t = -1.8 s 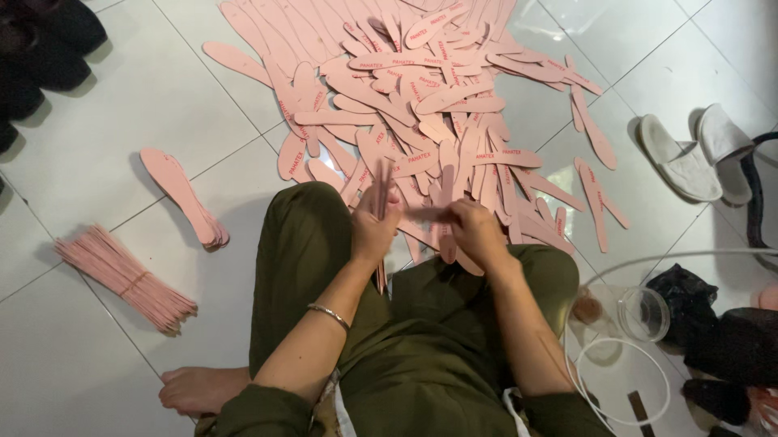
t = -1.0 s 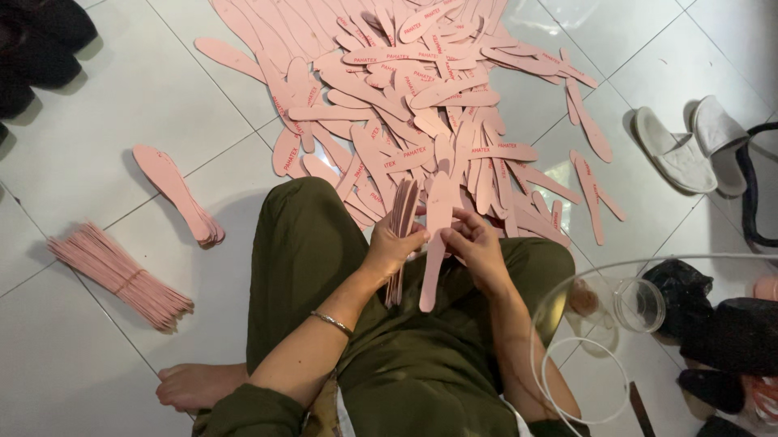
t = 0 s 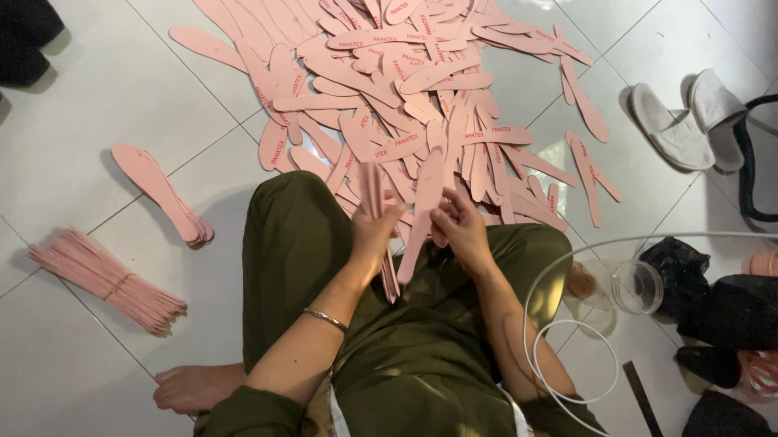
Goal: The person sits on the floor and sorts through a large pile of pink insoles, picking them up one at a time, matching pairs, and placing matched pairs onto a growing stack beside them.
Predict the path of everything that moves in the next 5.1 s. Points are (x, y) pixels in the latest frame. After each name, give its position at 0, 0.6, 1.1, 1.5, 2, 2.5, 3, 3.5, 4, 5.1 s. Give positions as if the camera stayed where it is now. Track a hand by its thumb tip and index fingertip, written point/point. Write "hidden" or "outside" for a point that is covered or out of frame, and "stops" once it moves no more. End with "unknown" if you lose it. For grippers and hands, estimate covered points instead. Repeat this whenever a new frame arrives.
stack of pink printed insoles: (379, 231) (375, 226) (377, 224) (376, 223) (446, 242) (415, 255) (415, 257) (419, 275) (401, 261) (402, 247)
pink insole: (422, 215) (457, 147) hidden hidden hidden hidden hidden hidden hidden hidden
pink insole: hidden hidden hidden (522, 169) (448, 285) (432, 282) (430, 282) (442, 265) (450, 231) hidden
left hand: (401, 208)/(393, 196) (391, 202)/(385, 193) (394, 200)/(387, 190) (392, 197)/(388, 187) (470, 267)/(471, 223) (450, 258)/(443, 243) (443, 260)/(446, 245) (430, 256)/(455, 263) (416, 237)/(427, 234) (414, 240)/(415, 216)
right hand: (433, 209)/(441, 188) (447, 191)/(453, 183) (493, 190)/(508, 173) (538, 164)/(541, 160) (512, 227)/(515, 225) (455, 248)/(453, 236) (450, 248)/(449, 238) (476, 239)/(474, 233) (488, 223)/(503, 214) (409, 298)/(405, 254)

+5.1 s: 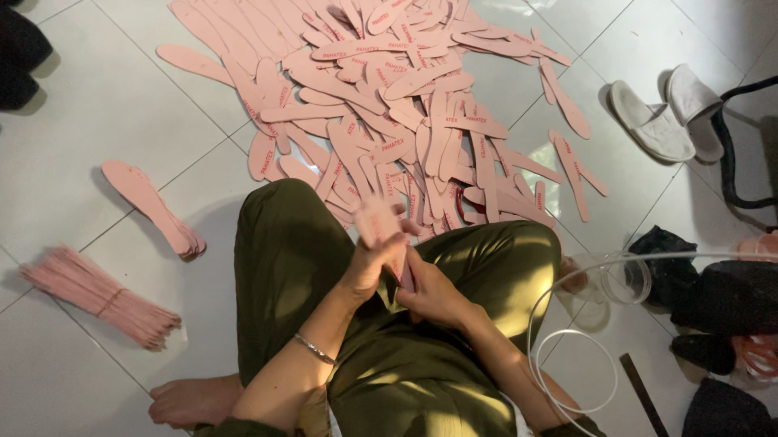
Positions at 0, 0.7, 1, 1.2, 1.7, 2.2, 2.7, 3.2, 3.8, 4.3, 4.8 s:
stack of pink printed insoles: (387, 245) (348, 212) (332, 189) (335, 187) (335, 186) (332, 185) (333, 186) (333, 187) (336, 183) (358, 183) (361, 187)
pink insole: hidden hidden hidden hidden (491, 146) (550, 86) (467, 41) stops
pink insole: hidden hidden hidden hidden (471, 119) (477, 105) (426, 59) stops
pink insole: hidden hidden hidden hidden hidden hidden (423, 145) (425, 148) (405, 164) (385, 191) (386, 190)
left hand: (398, 238)/(399, 215) (372, 201)/(375, 209) (346, 166)/(344, 175) (354, 169)/(350, 176) (353, 169)/(349, 174) (352, 167)/(347, 174) (349, 169)/(346, 173) (350, 169)/(346, 172) (356, 170)/(355, 169) (380, 177)/(379, 177) (383, 178)/(383, 178)
right hand: (396, 295)/(391, 253) (417, 241)/(420, 206) (479, 218)/(510, 156) (479, 209)/(501, 168) (488, 172)/(504, 156) (515, 136)/(533, 125) (417, 192)/(433, 163) (428, 178)/(443, 154) (412, 184)/(417, 180) (401, 221)/(404, 217) (401, 221)/(403, 218)

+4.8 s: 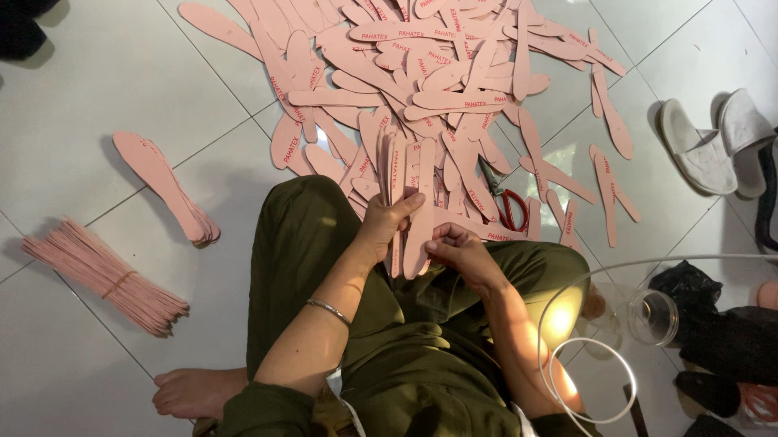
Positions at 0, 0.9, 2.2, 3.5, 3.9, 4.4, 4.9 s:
stack of pink printed insoles: (395, 204) (404, 215) (353, 188) (405, 215) (439, 269) (427, 292) (421, 296)
pink insole: (419, 209) (430, 270) (417, 229) hidden hidden hidden hidden
pink insole: hidden hidden hidden (458, 197) (456, 272) (467, 303) (519, 302)
left hand: (420, 199)/(418, 196) (413, 186)/(433, 212) (354, 166)/(364, 179) (409, 198)/(431, 192) (447, 257)/(464, 265) (454, 291)/(454, 282) (450, 292)/(449, 276)
right hand: (431, 243)/(433, 239) (447, 236)/(452, 222) (408, 227)/(421, 201) (461, 235)/(469, 213) (463, 262)/(465, 238) (452, 319)/(490, 259) (505, 307)/(488, 273)

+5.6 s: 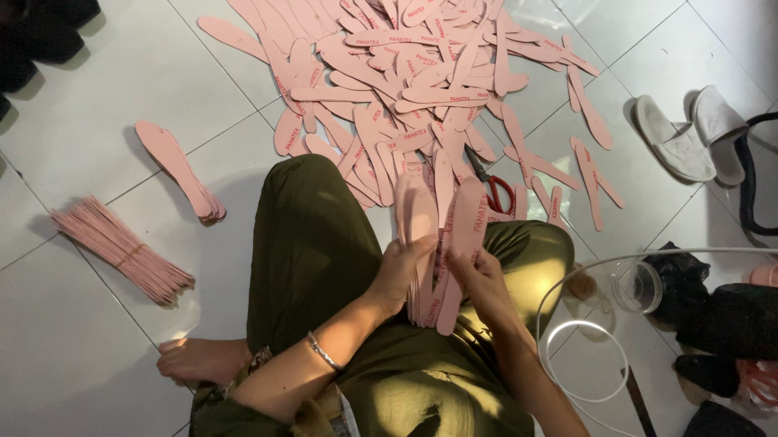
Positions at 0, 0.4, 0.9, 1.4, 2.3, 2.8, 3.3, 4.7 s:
stack of pink printed insoles: (418, 248) (416, 251) (412, 250) (406, 248) (431, 251) (435, 248) (425, 249) (323, 221)
pink insole: (462, 251) (488, 249) (478, 246) (478, 245) (460, 248) (475, 244) (454, 245) hidden
left hand: (432, 241)/(446, 241) (423, 239)/(439, 236) (422, 248)/(433, 244) (419, 247)/(433, 240) (422, 245)/(431, 253) (411, 240)/(428, 243) (421, 245)/(424, 244) (345, 206)/(338, 191)
right hand: (455, 252)/(443, 251) (481, 249)/(470, 243) (465, 247)/(460, 235) (464, 247)/(460, 236) (454, 251)/(448, 233) (465, 243)/(459, 230) (444, 243)/(439, 230) (349, 264)/(350, 208)

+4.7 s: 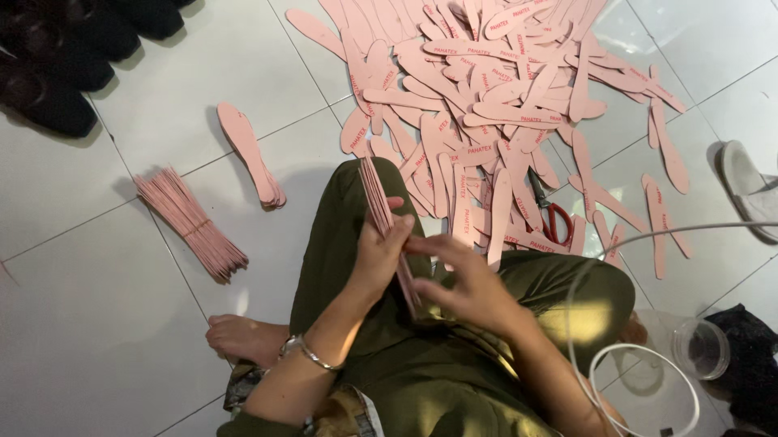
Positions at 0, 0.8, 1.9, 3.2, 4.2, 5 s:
stack of pink printed insoles: (390, 237) (394, 220) (437, 218) (458, 224) (443, 232) (288, 163)
small stack of plain pink insoles: (250, 155) (250, 155) (250, 137) (393, 135) hidden hidden
left hand: (416, 226)/(408, 208) (424, 220)/(409, 214) (259, 154)/(237, 151) (419, 174)/(406, 163) (457, 245)/(461, 234) (306, 185)/(269, 153)
right hand: (414, 286)/(423, 230) (405, 271)/(428, 224) (442, 242)/(448, 221) (462, 258)/(468, 232) (448, 274)/(475, 229) (465, 284)/(469, 245)

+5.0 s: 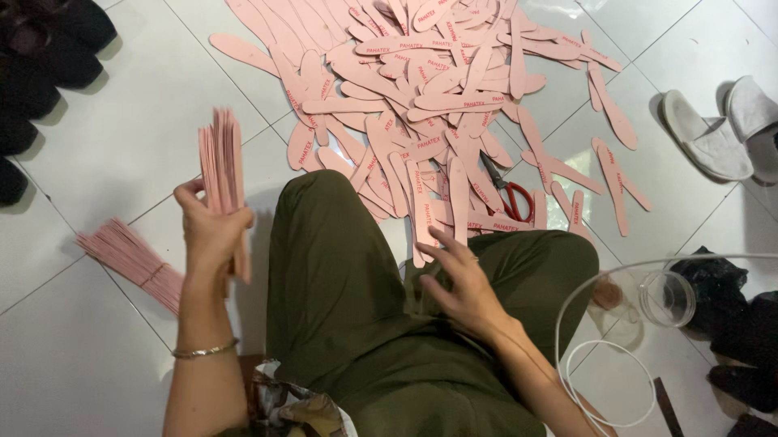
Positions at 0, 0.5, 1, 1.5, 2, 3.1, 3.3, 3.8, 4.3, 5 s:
stack of pink printed insoles: (226, 194) (234, 231) (223, 215) (331, 267) (333, 225) (201, 234) (184, 226) (172, 219) (181, 202) (176, 207)
left hand: (249, 213)/(204, 187) (252, 235)/(206, 221) (240, 212)/(205, 205) (360, 280)/(350, 237) (356, 246)/(324, 214) (222, 224)/(176, 222) (197, 215)/(167, 221) (196, 216)/(155, 223) (199, 190)/(168, 208) (193, 208)/(141, 201)
right hand: (422, 283)/(419, 244) (445, 273)/(439, 249) (434, 271)/(428, 250) (422, 219)/(405, 200) (390, 260)/(402, 200) (394, 273)/(383, 250) (398, 273)/(389, 253) (398, 274)/(388, 258) (400, 274)/(391, 258) (428, 245)/(421, 230)

